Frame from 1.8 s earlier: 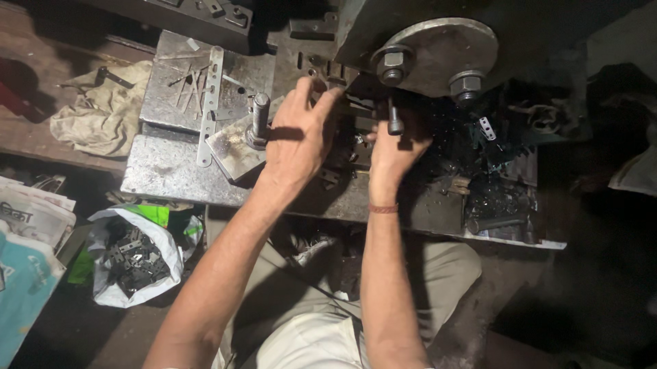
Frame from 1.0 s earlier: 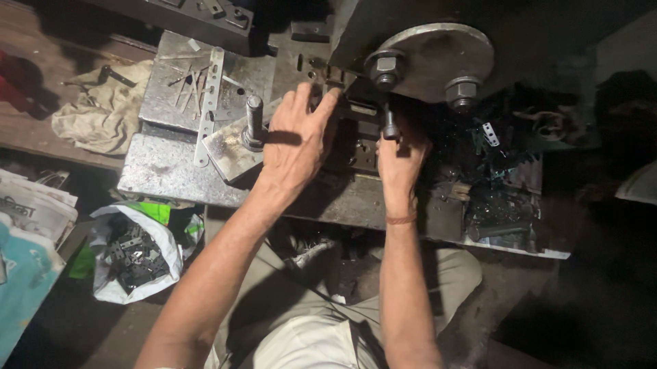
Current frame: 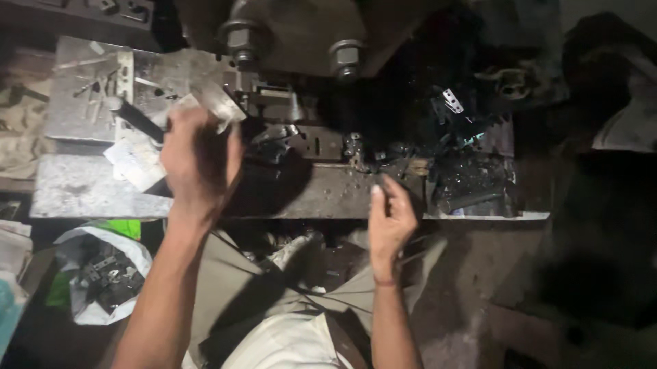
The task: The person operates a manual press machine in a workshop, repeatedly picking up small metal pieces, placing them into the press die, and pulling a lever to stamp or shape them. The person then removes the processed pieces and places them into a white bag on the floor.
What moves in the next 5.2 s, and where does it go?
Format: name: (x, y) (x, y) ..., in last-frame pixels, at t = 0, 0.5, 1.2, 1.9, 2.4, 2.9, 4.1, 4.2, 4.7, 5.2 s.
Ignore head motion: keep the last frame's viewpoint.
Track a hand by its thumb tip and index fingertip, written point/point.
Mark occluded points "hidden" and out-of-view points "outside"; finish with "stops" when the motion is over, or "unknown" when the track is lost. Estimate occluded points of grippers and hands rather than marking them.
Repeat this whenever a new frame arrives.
thin metal pick tool: hidden hidden hidden hidden hidden (304, 116) (340, 121) hidden hidden hidden
small perforated metal plate: hidden hidden (343, 202) (316, 169) (289, 133) (257, 92) (290, 91) (289, 87) (291, 86) (295, 82)
left hand: (236, 132)/(217, 120) (314, 202)/(308, 190) (350, 196)/(341, 182) (275, 167)/(255, 124) (222, 112)/(228, 52) (224, 113)/(204, 78) (242, 104)/(218, 77) (244, 106)/(222, 77) (250, 123)/(260, 86) (255, 118)/(260, 80)
right hand: (374, 186)/(383, 172) (382, 154)/(395, 142) (362, 215)/(377, 200) (329, 189)/(337, 168) (323, 110)/(323, 110) (322, 128)/(329, 127) (322, 110)/(326, 106) (326, 106)/(331, 100) (321, 100)/(322, 100) (321, 103)/(319, 105)

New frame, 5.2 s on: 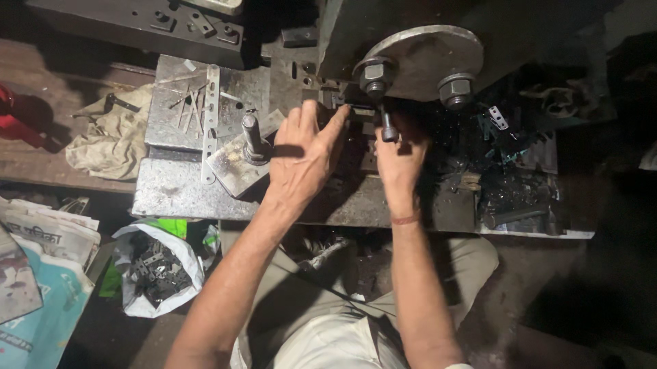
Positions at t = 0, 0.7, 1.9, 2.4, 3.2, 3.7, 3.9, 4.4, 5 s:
thin metal pick tool: hidden hidden hidden hidden (369, 129) (356, 120) (356, 123) (357, 129) hidden
small perforated metal plate: (359, 106) (406, 165) hidden hidden hidden hidden hidden hidden hidden
small perforated metal plate: hidden hidden (385, 189) (387, 143) (339, 111) (339, 111) (339, 111) (339, 111) (378, 142)
left hand: (333, 136)/(344, 104) (359, 205)/(350, 200) (390, 194)/(383, 177) (308, 134)/(311, 94) (306, 134)/(299, 106) (311, 140)/(304, 104) (312, 139)/(305, 103) (313, 139)/(306, 103) (331, 143)/(322, 114)
right hand: (384, 124)/(381, 127) (433, 205)/(441, 196) (388, 211)/(393, 203) (383, 157)/(395, 140) (380, 143)/(384, 147) (383, 138)/(390, 148) (380, 130)/(385, 130) (376, 139)/(383, 142) (377, 142)/(379, 137)

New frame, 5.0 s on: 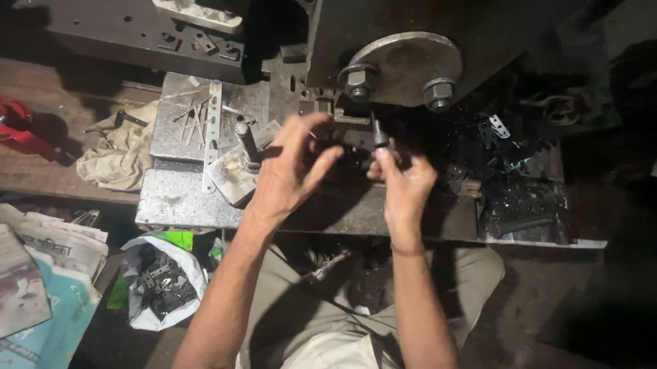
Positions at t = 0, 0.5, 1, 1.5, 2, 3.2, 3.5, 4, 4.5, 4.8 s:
small perforated metal plate: (382, 151) (348, 113) (357, 110) (387, 148) (418, 187) (418, 187) (418, 187) hidden hidden hidden
small perforated metal plate: hidden hidden hidden hidden hidden (386, 217) (378, 223) (357, 175) (334, 123) (334, 123)
left hand: (334, 152)/(325, 124) (324, 135)/(316, 105) (314, 143)/(328, 101) (324, 142)/(320, 95) (367, 235)/(374, 213) (391, 221)/(389, 208) (371, 214)/(359, 189) (300, 141)/(313, 98) (308, 141)/(301, 116) (306, 144)/(299, 110)
right hand: (381, 151)/(382, 146) (383, 129)/(402, 124) (380, 133)/(380, 143) (385, 130)/(382, 120) (420, 212)/(431, 202) (393, 239)/(396, 227) (381, 225)/(384, 215) (375, 137)/(384, 139) (377, 145)/(383, 146) (377, 141)/(386, 150)

